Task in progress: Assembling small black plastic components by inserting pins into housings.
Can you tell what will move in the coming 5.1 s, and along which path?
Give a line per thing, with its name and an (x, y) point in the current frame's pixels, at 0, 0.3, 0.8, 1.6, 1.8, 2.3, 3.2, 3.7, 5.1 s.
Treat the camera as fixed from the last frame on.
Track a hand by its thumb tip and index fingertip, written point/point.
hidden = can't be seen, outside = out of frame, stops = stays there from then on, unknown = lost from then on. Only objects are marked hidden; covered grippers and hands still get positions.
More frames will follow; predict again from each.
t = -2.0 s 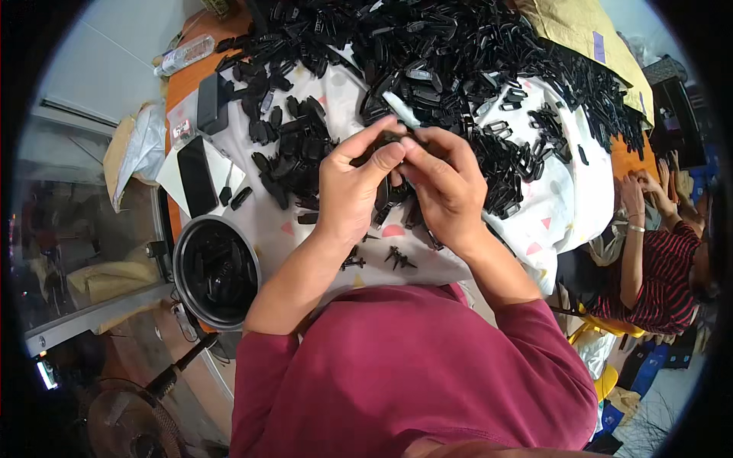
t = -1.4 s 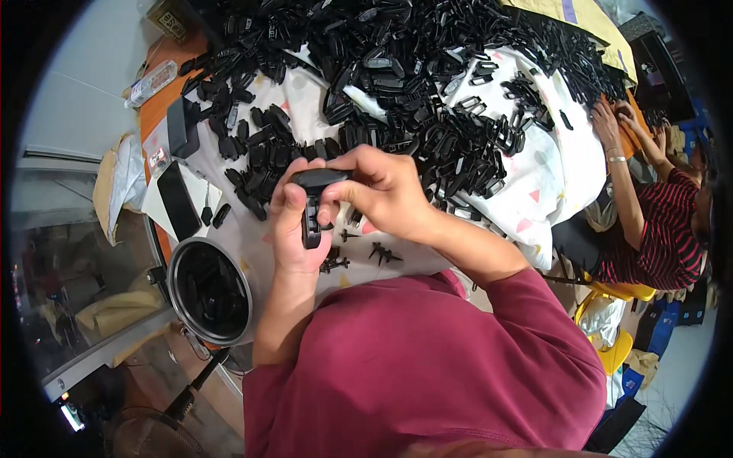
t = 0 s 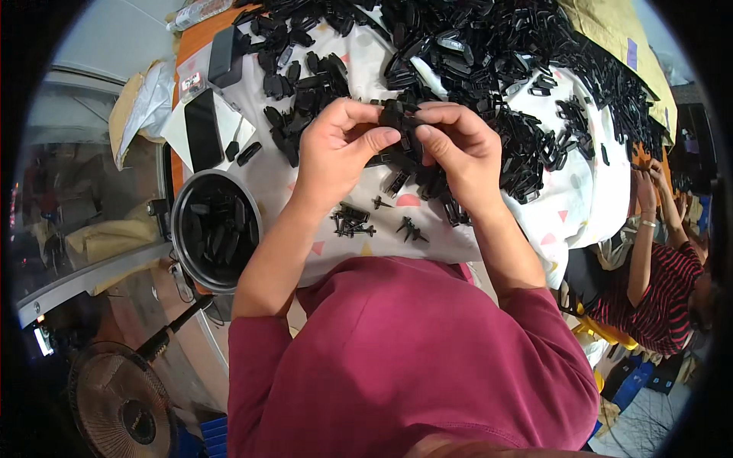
black plastic clip: (403, 119) (400, 123) (398, 172) (363, 134) (357, 138) (336, 137) (369, 142) (384, 149) hidden
black plastic clip: hidden hidden hidden (436, 111) (401, 123) (435, 128) (417, 135) (418, 137) hidden
left hand: (395, 136)/(383, 114) (385, 144)/(380, 112) (382, 169)/(389, 155) (363, 146)/(355, 132) (380, 144)/(377, 108) (373, 134)/(370, 106) (407, 148)/(402, 126) (421, 147)/(421, 120) (383, 148)/(380, 138)
right hand: (421, 132)/(419, 113) (437, 140)/(424, 113) (402, 186)/(407, 167) (436, 117)/(441, 98) (406, 138)/(405, 112) (434, 134)/(435, 104) (435, 151)/(430, 121) (430, 159)/(436, 128) (413, 134)/(405, 114)

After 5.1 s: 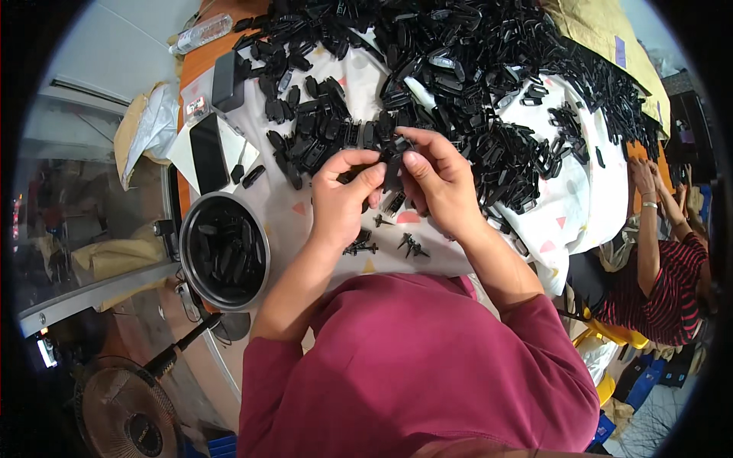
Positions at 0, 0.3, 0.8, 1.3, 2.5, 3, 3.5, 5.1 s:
black plastic clip: (393, 163) (399, 168) (409, 168) (396, 164) hidden hidden hidden hidden
black plastic clip: hidden hidden hidden hidden hidden (430, 141) (399, 173) (374, 196)
left hand: (380, 168)/(377, 159) (394, 175)/(384, 161) (393, 177)/(389, 152) (394, 169)/(391, 147) (363, 197)/(357, 189) (375, 192)/(374, 185) (387, 188)/(379, 150) (358, 194)/(371, 180)
right hand: (407, 154)/(400, 135) (413, 155)/(409, 131) (425, 163)/(420, 162) (404, 176)/(407, 158) (375, 172)/(377, 166) (424, 142)/(432, 142) (411, 187)/(408, 153) (386, 214)/(390, 196)

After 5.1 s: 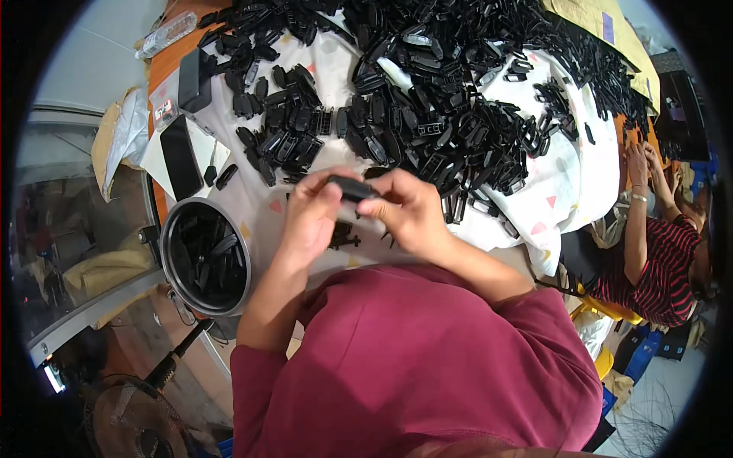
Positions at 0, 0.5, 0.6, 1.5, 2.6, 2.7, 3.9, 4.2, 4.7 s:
black plastic clip: (352, 188) (384, 166) (386, 167) (400, 188) (391, 151) (386, 148) (385, 160) (378, 160) (322, 160)
left hand: (334, 188)/(347, 171) (362, 166)/(376, 148) (360, 170)/(376, 147) (389, 218)/(390, 165) (400, 171)/(382, 140) (397, 167)/(381, 137) (401, 166)/(386, 138) (391, 159)/(383, 142) (310, 144)/(308, 141)
right hand: (366, 206)/(369, 187) (395, 186)/(390, 171) (399, 187)/(393, 172) (410, 209)/(404, 187) (423, 153)/(426, 167) (416, 160)/(422, 174) (415, 173)/(420, 151) (400, 183)/(410, 142) (484, 109)/(488, 102)

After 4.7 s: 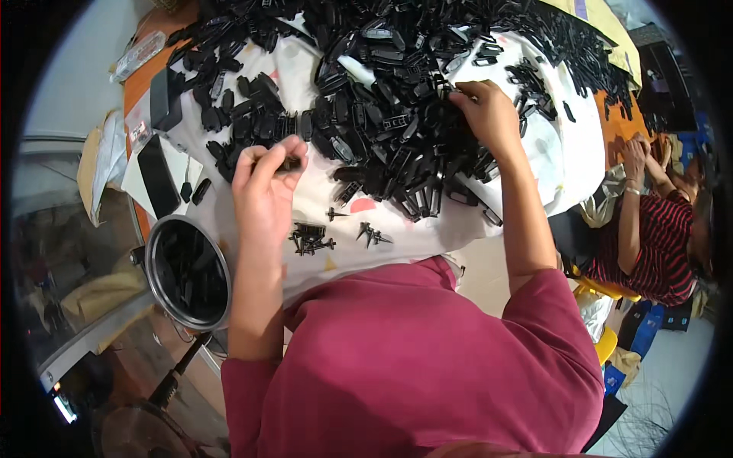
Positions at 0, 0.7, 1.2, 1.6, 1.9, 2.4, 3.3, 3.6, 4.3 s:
black plastic clip housing: (457, 93) (418, 108) (370, 145) (367, 172) (364, 161) (281, 183) (326, 174) (333, 191) (355, 200)
black plastic clip housing: hidden hidden hidden hidden hidden hidden (380, 179) (386, 199) (419, 195)
left hand: (273, 149)/(271, 146) (340, 138)/(337, 129) (359, 169)/(350, 128) (362, 184)/(354, 146) (344, 161)/(347, 141) (263, 152)/(282, 149) (296, 182)/(316, 156) (293, 205)/(318, 173) (352, 216)/(347, 175)
right hand: (452, 94)/(457, 87) (429, 98)/(407, 83) (386, 141)/(370, 132) (381, 160)/(380, 160) (369, 173)/(367, 151) (451, 122)/(436, 102) (341, 202)/(343, 158) (348, 219)/(351, 175) (376, 209)/(375, 180)

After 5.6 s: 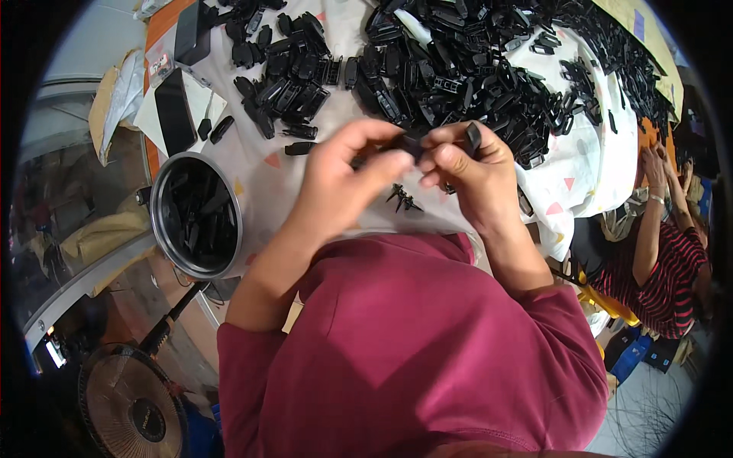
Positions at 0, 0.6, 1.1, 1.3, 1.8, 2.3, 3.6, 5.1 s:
black plastic clip housing: (472, 139) (484, 128) (437, 120) (418, 110) (413, 128) (399, 142) (387, 105) hidden
black plastic clip: hidden hidden (363, 125) (355, 121) (345, 140) (365, 191) (340, 137) hidden
left hand: (391, 154)/(392, 123) (372, 113)/(375, 112) (395, 128)/(390, 117) (400, 123)/(389, 115) (408, 145)/(394, 103) (367, 133)/(388, 121) (372, 125)/(366, 106) (173, 198)/(160, 192)
right hand: (447, 148)/(442, 132) (477, 130)/(473, 113) (467, 112)/(454, 105) (452, 106)/(440, 110) (434, 121)/(441, 133) (405, 154)/(405, 143) (386, 124)/(398, 113) (460, 94)/(481, 88)

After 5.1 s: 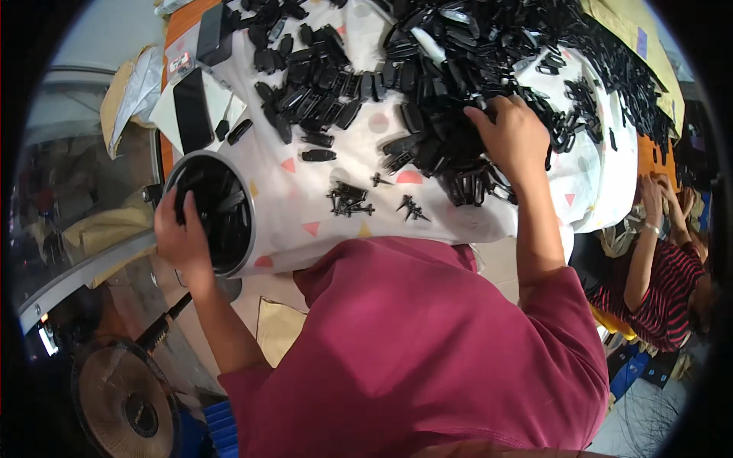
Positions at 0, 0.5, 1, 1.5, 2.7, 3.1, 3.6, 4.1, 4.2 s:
black plastic clip: (487, 112) (499, 104) (400, 143) (395, 139) (402, 161) hidden hidden hidden hidden
black plastic clip housing: hidden hidden hidden hidden hidden hidden (462, 106) (422, 120) (420, 135)
left hand: (190, 191)/(177, 184) (352, 127)/(348, 120) (389, 152)/(377, 131) (375, 142)/(370, 118) (380, 151)/(387, 135) (354, 102)/(352, 97) (374, 95)/(357, 96) (402, 141)/(394, 108) (416, 154)/(415, 115)
right hand: (472, 113)/(491, 108) (497, 113)/(508, 95) (414, 141)/(414, 134) (400, 160)/(401, 119) (400, 182)/(404, 150) (444, 117)/(448, 100) (455, 113)/(460, 93) (451, 134)/(438, 113) (447, 144)/(429, 129)

